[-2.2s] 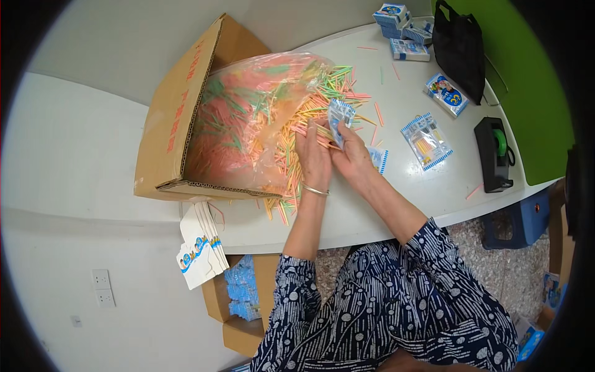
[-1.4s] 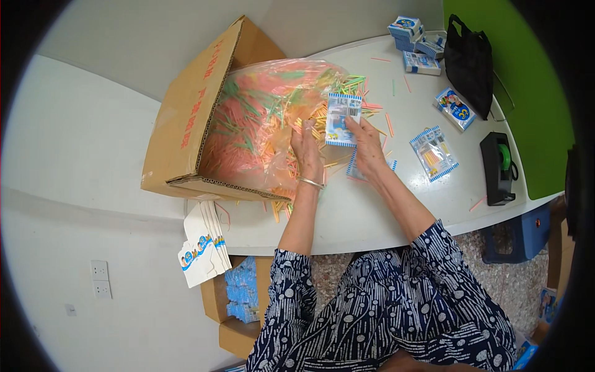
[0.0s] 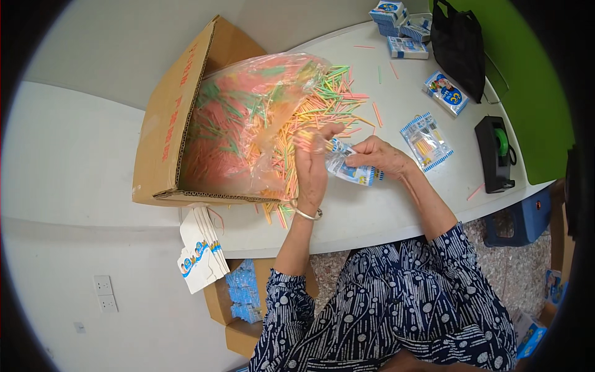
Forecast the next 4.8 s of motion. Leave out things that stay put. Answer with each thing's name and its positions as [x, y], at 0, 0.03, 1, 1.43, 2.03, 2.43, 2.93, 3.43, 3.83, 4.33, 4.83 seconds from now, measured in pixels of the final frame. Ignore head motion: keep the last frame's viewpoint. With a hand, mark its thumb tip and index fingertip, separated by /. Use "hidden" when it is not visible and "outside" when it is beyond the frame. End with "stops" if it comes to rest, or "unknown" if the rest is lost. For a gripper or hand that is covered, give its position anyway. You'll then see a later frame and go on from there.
blue-striped clear packet: [352, 164] [353, 164] [361, 158] [420, 145] stops
blue-striped clear packet: [357, 161] [357, 161] [357, 161] [357, 161] [358, 155] [358, 169] [359, 163] [392, 111] [392, 113] [385, 112] [369, 113]
bunch of colorful candy straws: [314, 140] [315, 141] [363, 161] [418, 148] stops
left hand: [315, 134]/[331, 126] [319, 134]/[333, 127] [351, 146]/[351, 129] [351, 156]/[341, 146] [340, 154]/[336, 150] [348, 163]/[347, 159] [341, 151]/[340, 141] [325, 155]/[338, 129] [335, 123]/[342, 108] [332, 118]/[332, 110] [324, 131]/[330, 128]
right hand: [348, 161]/[341, 165] [348, 162]/[341, 166] [360, 165]/[357, 164] [417, 145]/[426, 151] [371, 159]/[372, 135] [367, 167]/[367, 160] [369, 164]/[378, 166] [402, 119]/[402, 134] [402, 118]/[402, 134] [396, 121]/[399, 136] [379, 120]/[373, 124]

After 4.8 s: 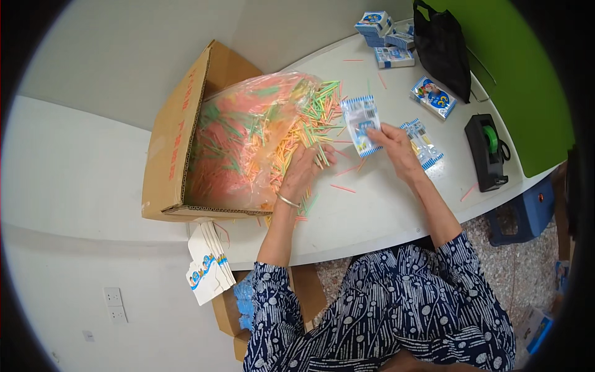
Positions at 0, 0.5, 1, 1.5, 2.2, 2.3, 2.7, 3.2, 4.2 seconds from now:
blue-striped clear packet: [362, 125] [331, 128] [345, 138] [355, 168] [354, 167] [353, 164] [354, 162] [362, 173] [388, 162]
bunch of colorful candy straws: [315, 145] [347, 172] [317, 161] [304, 138] [340, 156] [346, 161] [356, 167] [363, 179] [388, 166]
left hand: [319, 145]/[324, 142] [349, 163]/[360, 167] [328, 152]/[335, 150] [306, 126]/[333, 127] [343, 153]/[344, 136] [347, 156]/[341, 134] [346, 153]/[344, 132] [363, 159]/[359, 141] [342, 173]/[345, 167]
right hand: [369, 131]/[364, 135] [338, 130]/[332, 136] [356, 141]/[356, 149] [363, 168]/[360, 177] [364, 170]/[356, 171] [364, 167]/[355, 168] [363, 165]/[354, 166] [362, 171]/[361, 176] [390, 160]/[389, 167]

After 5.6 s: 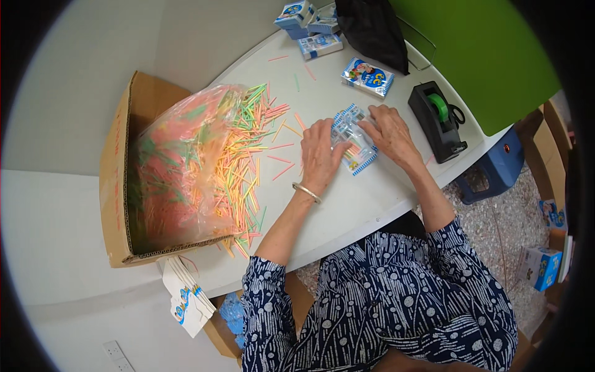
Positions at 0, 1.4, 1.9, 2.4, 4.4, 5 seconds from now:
blue-striped clear packet: [353, 141] [250, 347] [269, 330] hidden hidden hidden
filled blue-striped packets: [359, 138] [248, 349] [267, 333] hidden hidden hidden
stack of blue printed packets: [367, 78] hidden hidden hidden [342, 132] [353, 131]
bunch of colorful candy straws: [354, 152] [255, 345] hidden hidden hidden hidden
left hand: [348, 144]/[332, 121] [247, 346]/[239, 346] [270, 331]/[261, 332] [270, 331]/[257, 334] [330, 137]/[326, 136] [342, 135]/[346, 139]
right hand: [362, 124]/[372, 117] [275, 203]/[267, 193] [285, 190]/[280, 176] [282, 194]/[278, 182] [348, 151]/[344, 116] [359, 154]/[359, 113]

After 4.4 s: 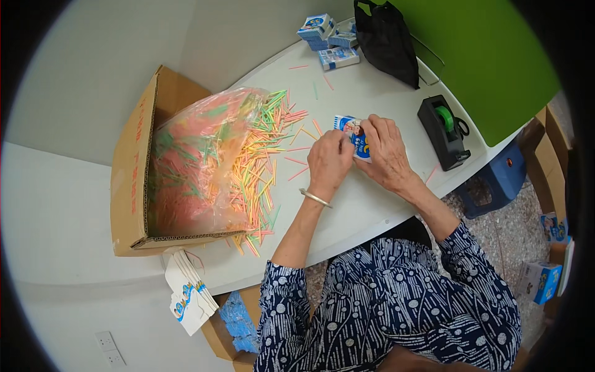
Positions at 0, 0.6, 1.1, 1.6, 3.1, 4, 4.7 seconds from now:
stack of blue printed packets: [358, 138] [369, 137] [380, 151] [402, 136] [358, 137] [370, 143] [368, 140]
left hand: [347, 142]/[343, 141] [359, 140]/[362, 144] [319, 122]/[319, 112] [422, 266]/[417, 263] [345, 114]/[332, 120] [339, 125]/[358, 135] [330, 131]/[351, 137]
right hand: [362, 156]/[361, 123] [372, 160]/[375, 121] [389, 172]/[388, 132] [407, 153]/[389, 138] [360, 124]/[369, 131] [379, 121]/[372, 127] [381, 120]/[376, 126]

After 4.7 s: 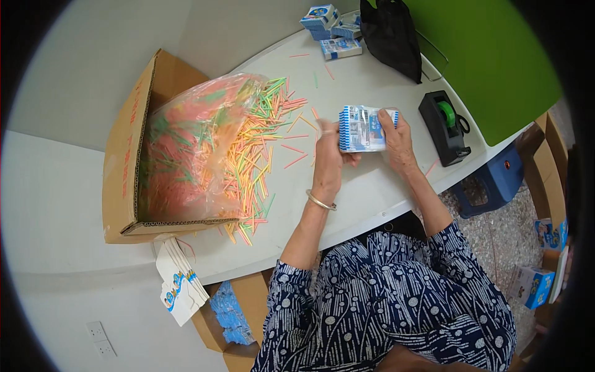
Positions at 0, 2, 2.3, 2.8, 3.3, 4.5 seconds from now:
stack of blue printed packets: [368, 129] [376, 128] stops
blue-striped clear packet: hidden hidden [377, 118] [339, 164] [342, 167] [361, 137]
left hand: [329, 118]/[350, 126] [339, 158]/[338, 154] [341, 143]/[336, 136] [332, 168]/[330, 160] [321, 168]/[312, 153] [300, 110]/[297, 107]
right hand: [381, 110]/[376, 117] [374, 118]/[377, 112] [381, 112]/[383, 107] [353, 167]/[356, 160] [354, 159]/[360, 157] [370, 133]/[381, 143]

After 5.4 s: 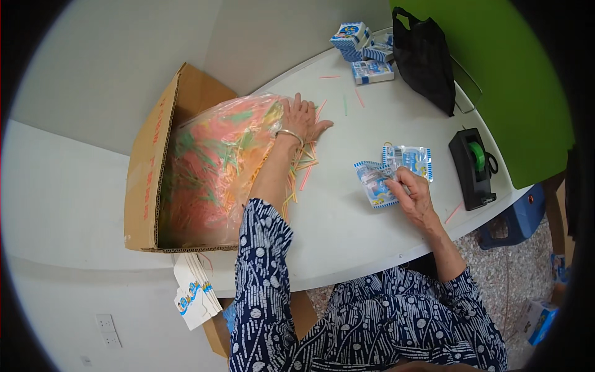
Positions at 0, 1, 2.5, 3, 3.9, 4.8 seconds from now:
blue-striped clear packet: [377, 183] [374, 180] [299, 142] [318, 164] [331, 184] [333, 189]
bunch of colorful candy straws: hidden hidden [274, 163] [285, 162] [287, 153] [276, 177]
left hand: [330, 123]/[310, 105] [319, 147]/[309, 137] [289, 151]/[286, 143] [275, 149]/[282, 148] [300, 156]/[311, 158] [273, 162]/[292, 162]
right hand: [390, 184]/[397, 185] [386, 180]/[395, 187] [307, 140]/[299, 137] [325, 154]/[326, 156] [331, 183]/[335, 182] [338, 182]/[347, 184]

